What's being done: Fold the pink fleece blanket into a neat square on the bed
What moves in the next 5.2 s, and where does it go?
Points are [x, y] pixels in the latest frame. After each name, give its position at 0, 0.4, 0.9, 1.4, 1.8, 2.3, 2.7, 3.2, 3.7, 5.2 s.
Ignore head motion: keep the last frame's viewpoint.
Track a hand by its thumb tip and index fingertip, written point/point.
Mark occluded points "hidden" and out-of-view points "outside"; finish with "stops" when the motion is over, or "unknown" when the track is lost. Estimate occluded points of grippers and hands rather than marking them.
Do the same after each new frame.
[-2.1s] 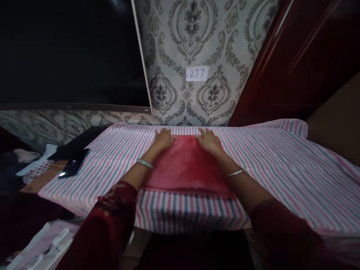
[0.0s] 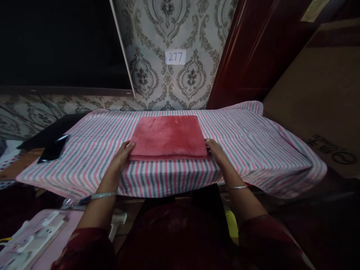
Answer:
left hand: [136, 142]/[134, 141] [135, 149]/[133, 148] [137, 150]/[138, 149] [137, 147]/[137, 148] [131, 143]/[128, 140] [159, 143]/[153, 133] [159, 136]/[155, 128] [162, 125]/[159, 120] [163, 124]/[159, 120] [174, 144]/[168, 133]
right hand: [206, 139]/[201, 141] [200, 155]/[202, 148] [207, 153]/[206, 152] [205, 150]/[212, 156] [204, 135]/[208, 124] [179, 133]/[181, 126] [177, 125]/[179, 121] [176, 122]/[179, 120] [177, 122]/[179, 120] [174, 134]/[173, 127]

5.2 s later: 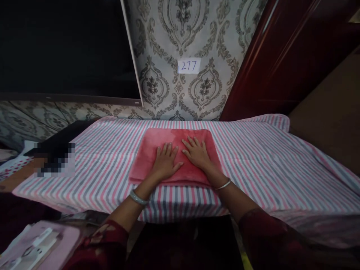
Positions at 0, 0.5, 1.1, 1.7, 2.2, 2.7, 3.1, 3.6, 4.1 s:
left hand: [182, 163]/[177, 148] [180, 161]/[178, 148] [185, 185]/[188, 167] [186, 189]/[189, 173] [170, 188]/[178, 181] [196, 139]/[200, 132] [210, 144]/[212, 138] [211, 145]/[212, 139] [189, 142]/[190, 132]
right hand: [183, 149]/[182, 140] [182, 157]/[180, 146] [180, 149]/[176, 140] unknown

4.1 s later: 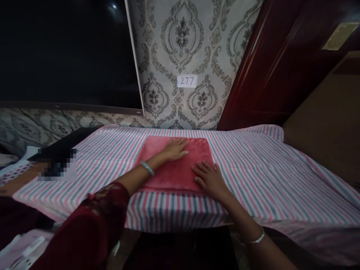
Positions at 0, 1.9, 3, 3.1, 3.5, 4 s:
right hand: [196, 174]/[191, 167] [209, 164]/[212, 159] [204, 152]/[209, 141] [194, 145]/[197, 135] [188, 145]/[190, 143] [188, 145]/[191, 142]

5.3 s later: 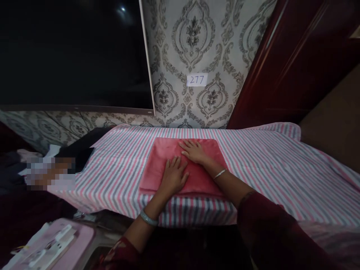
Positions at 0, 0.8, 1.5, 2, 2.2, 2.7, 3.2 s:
left hand: [188, 173]/[187, 163] [166, 159]/[165, 149] [169, 150]/[165, 142] [167, 149]/[164, 142] [157, 160]/[159, 152] [138, 184]/[152, 171] [137, 186]/[153, 177]
right hand: [182, 153]/[180, 145] [201, 159]/[199, 150] [199, 148]/[203, 141] [203, 150]/[205, 141] [216, 164]/[215, 153] [234, 198]/[221, 176] [232, 194]/[222, 178]

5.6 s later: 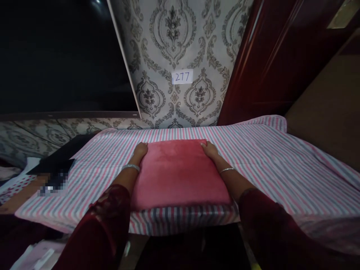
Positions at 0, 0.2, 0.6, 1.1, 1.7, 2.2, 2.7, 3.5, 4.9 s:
left hand: [149, 142]/[146, 143] [155, 135]/[155, 141] [175, 151]/[171, 144] [175, 150]/[171, 143] [159, 147]/[157, 144] [160, 146]/[157, 142] [137, 178]/[137, 173] [133, 181]/[135, 184] [140, 187]/[141, 174]

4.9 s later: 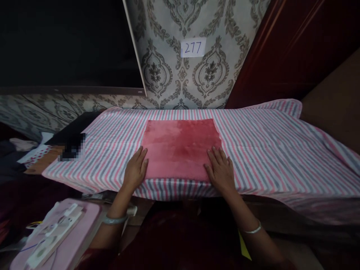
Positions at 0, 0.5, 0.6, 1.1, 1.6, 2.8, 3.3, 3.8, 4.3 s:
folded pink fleece blanket: [182, 147] [182, 147] [182, 147] [182, 147] [182, 147] [182, 147] [178, 149] [178, 146] [180, 114]
left hand: [146, 160]/[146, 150] [175, 143]/[174, 131] [177, 143]/[176, 133] [176, 144]/[175, 135] [151, 140]/[147, 132] [152, 123]/[149, 125] unknown
right hand: [207, 164]/[207, 151] [184, 139]/[181, 129] [183, 138]/[182, 130] [183, 140]/[183, 132] [206, 133]/[207, 127] [204, 122]/[206, 123] [202, 121]/[206, 124] unknown

